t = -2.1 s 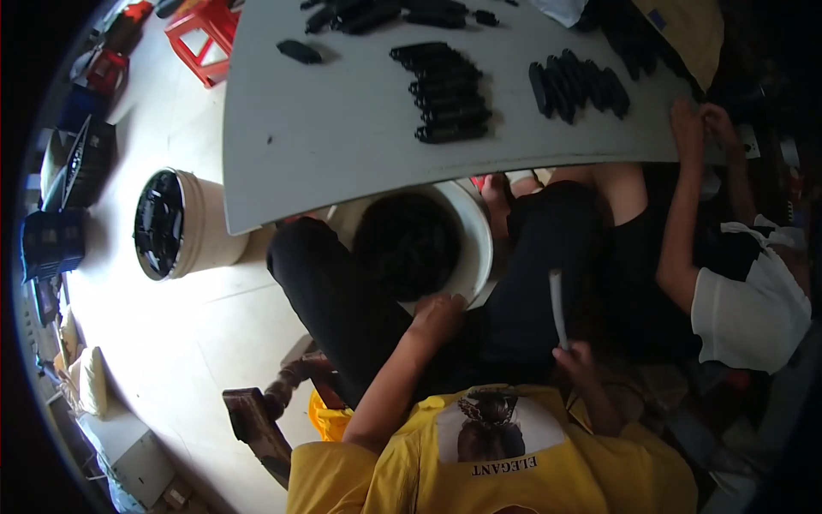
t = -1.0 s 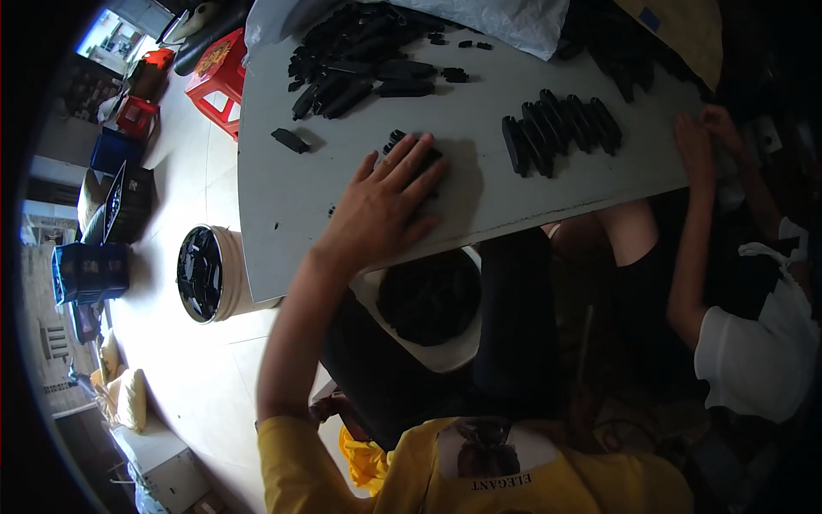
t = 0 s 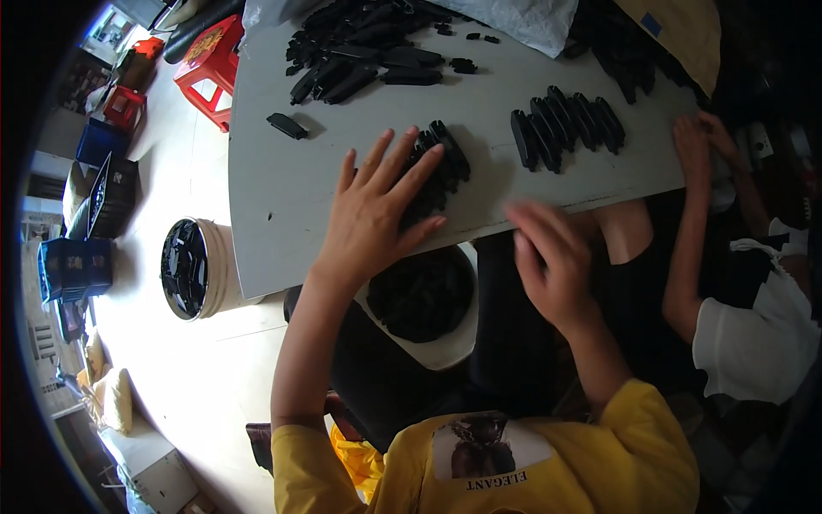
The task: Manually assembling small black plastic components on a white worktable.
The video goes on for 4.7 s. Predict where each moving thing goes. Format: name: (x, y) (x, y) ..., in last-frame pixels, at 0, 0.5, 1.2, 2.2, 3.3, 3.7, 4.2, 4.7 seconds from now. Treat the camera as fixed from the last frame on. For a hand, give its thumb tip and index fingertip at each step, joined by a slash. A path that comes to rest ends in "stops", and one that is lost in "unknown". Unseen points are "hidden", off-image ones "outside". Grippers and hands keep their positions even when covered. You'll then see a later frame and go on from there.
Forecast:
row of black plastic parts: (421, 175) (421, 175) (421, 179) (385, 184) (418, 174) (422, 174) (418, 174) (390, 174)
small black plastic cap: (473, 36) (473, 36) (455, 106) hidden hidden hidden hidden hidden
small black plastic cap: (492, 39) (492, 39) (492, 39) (492, 39) (494, 40) (462, 83) hidden hidden
left hand: (435, 212)/(436, 146) (434, 211)/(440, 157) (474, 241)/(467, 169) (446, 243)/(442, 176) (467, 235)/(465, 169) (470, 235)/(464, 167) (473, 235)/(463, 172) (451, 233)/(454, 170)
right hand: (522, 234)/(513, 207) (482, 119)/(465, 83) (467, 102)/(456, 93) (440, 158)/(446, 152) (501, 42)/(501, 45) (473, 82)/(470, 75) (446, 136)/(441, 134) (431, 148)/(429, 147)

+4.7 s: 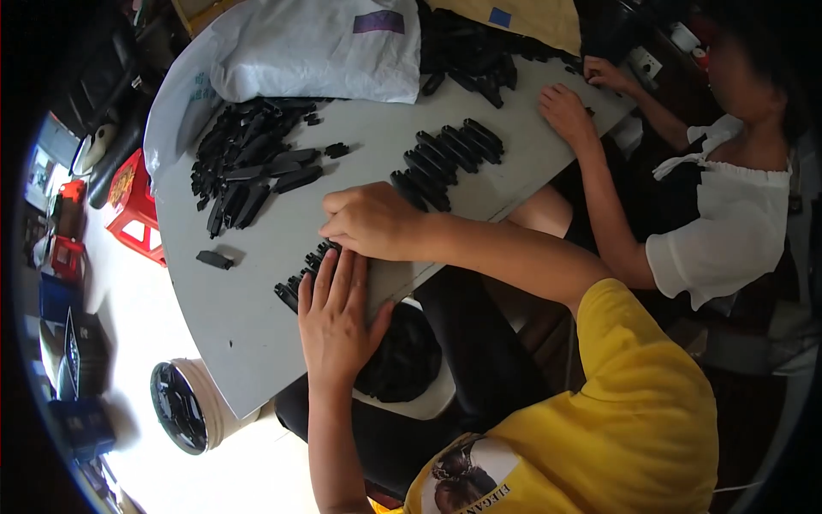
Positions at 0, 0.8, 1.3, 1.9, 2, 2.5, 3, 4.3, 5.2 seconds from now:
small black plastic cap: hidden hidden hidden hidden hidden (313, 120) (320, 124) (319, 252) hidden
left hand: (381, 303)/(358, 250) (387, 305)/(362, 249) (372, 306)/(347, 259) (372, 305)/(344, 262) (371, 307)/(344, 264) (384, 305)/(359, 250) (391, 302)/(362, 251) (373, 300)/(357, 277) (369, 295)/(355, 264)
right hand: (335, 237)/(333, 236) (343, 229)/(341, 225) (324, 247)/(334, 243) (327, 251)/(322, 241) (328, 253)/(322, 241) (331, 141)/(316, 137) (326, 122)/(326, 123) (328, 242)/(319, 238) (381, 209)/(343, 200)

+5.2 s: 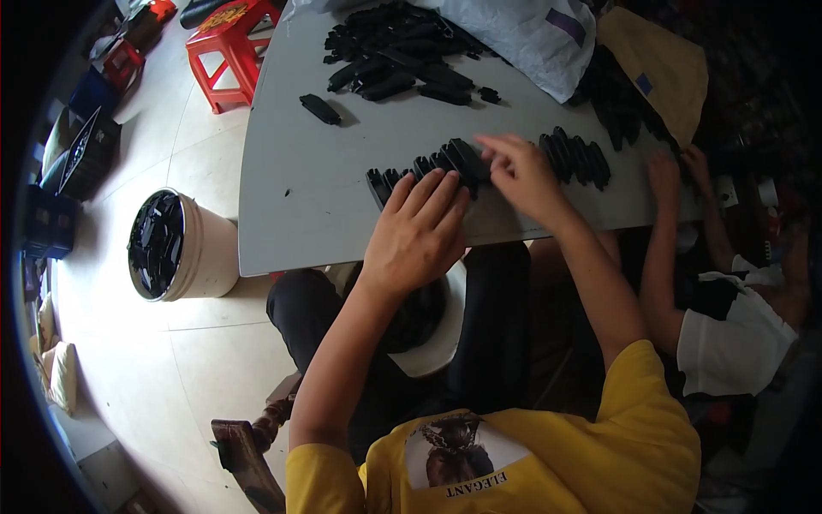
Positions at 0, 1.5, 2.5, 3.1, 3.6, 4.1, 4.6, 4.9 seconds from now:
row of black plastic parts: (429, 173) (418, 184) (415, 183) (425, 192) (421, 190) (415, 189) (407, 182) (420, 190)
left hand: (453, 227)/(463, 191) (429, 228)/(432, 197) (431, 227)/(437, 199) (403, 212)/(410, 188) (420, 221)/(420, 199) (418, 222)/(413, 208) stops
right hand: (497, 164)/(471, 137) (442, 155)/(435, 144) (435, 172)/(424, 169) (422, 134)/(409, 132) (339, 55)/(341, 53) (421, 161)/(408, 152) (428, 187)/(423, 180) (430, 158)/(410, 155)

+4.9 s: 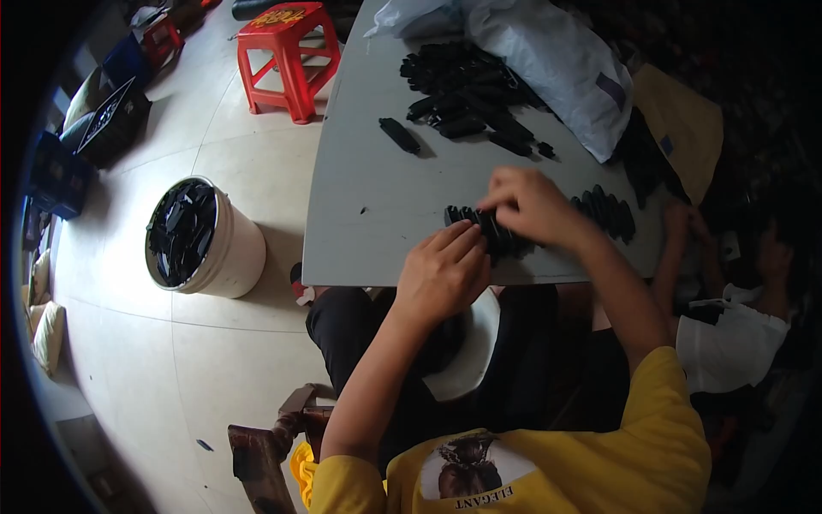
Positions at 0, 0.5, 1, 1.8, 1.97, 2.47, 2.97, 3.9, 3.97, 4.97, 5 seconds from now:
row of black plastic parts: (488, 227) (493, 228) (487, 228) (465, 221) (494, 230) (495, 229) (497, 227) (499, 228) (498, 227) (486, 228) (488, 229)
small black plastic cap: hidden hidden hidden hidden hidden (520, 100) (537, 116) (528, 169) stops
right hand: (496, 199)/(478, 193) (432, 81)/(433, 80) (488, 146)/(482, 137) (487, 229)/(478, 220) (514, 179)/(499, 171) (522, 107)/(515, 95) (540, 120)/(538, 114) (536, 163)/(532, 154) (539, 159)/(534, 152) (501, 196)/(490, 183) (498, 198)/(487, 185)

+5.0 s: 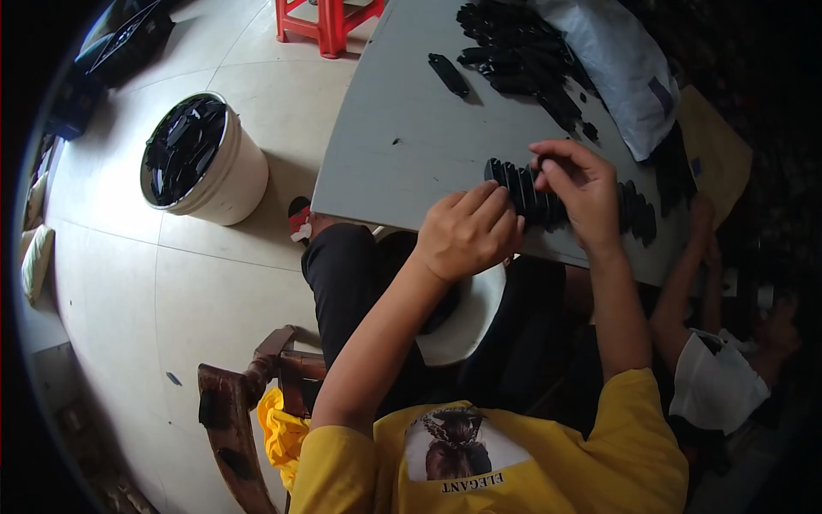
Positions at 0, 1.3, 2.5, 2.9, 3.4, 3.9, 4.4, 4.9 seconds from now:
white plastic rod: hidden hidden hidden hidden (525, 396) (585, 353) (558, 167) (555, 162)
right hand: (545, 164)/(536, 148) (594, 222)/(583, 187) (562, 209)/(568, 205) (622, 256)/(623, 247) (503, 418)/(503, 419) (550, 401)/(556, 390) (582, 250)/(584, 203) (582, 247)/(588, 197)

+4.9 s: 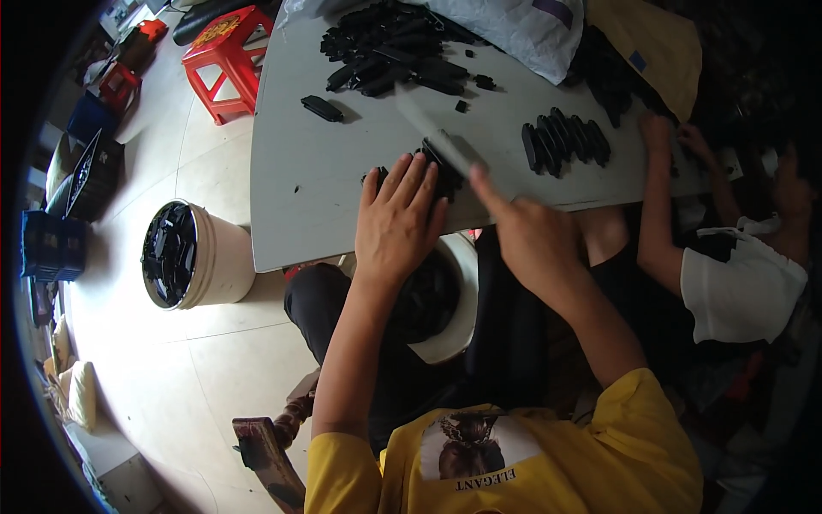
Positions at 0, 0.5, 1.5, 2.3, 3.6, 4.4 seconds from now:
white plastic rod: (439, 135) (434, 109) (448, 86) (433, 141) (530, 169) (608, 209)
row of black plastic parts: (416, 177) (419, 174) (425, 174) (432, 171) (437, 170) hidden
left hand: (439, 201)/(433, 160) (428, 201)/(426, 177) (408, 216)/(408, 195) (398, 227)/(400, 204) (414, 195)/(406, 156) (552, 178)/(571, 141)
right hand: (510, 200)/(486, 151) (497, 214)/(471, 167) (490, 212)/(473, 157) (490, 234)/(468, 184) (562, 229)/(560, 186) (598, 287)/(607, 257)

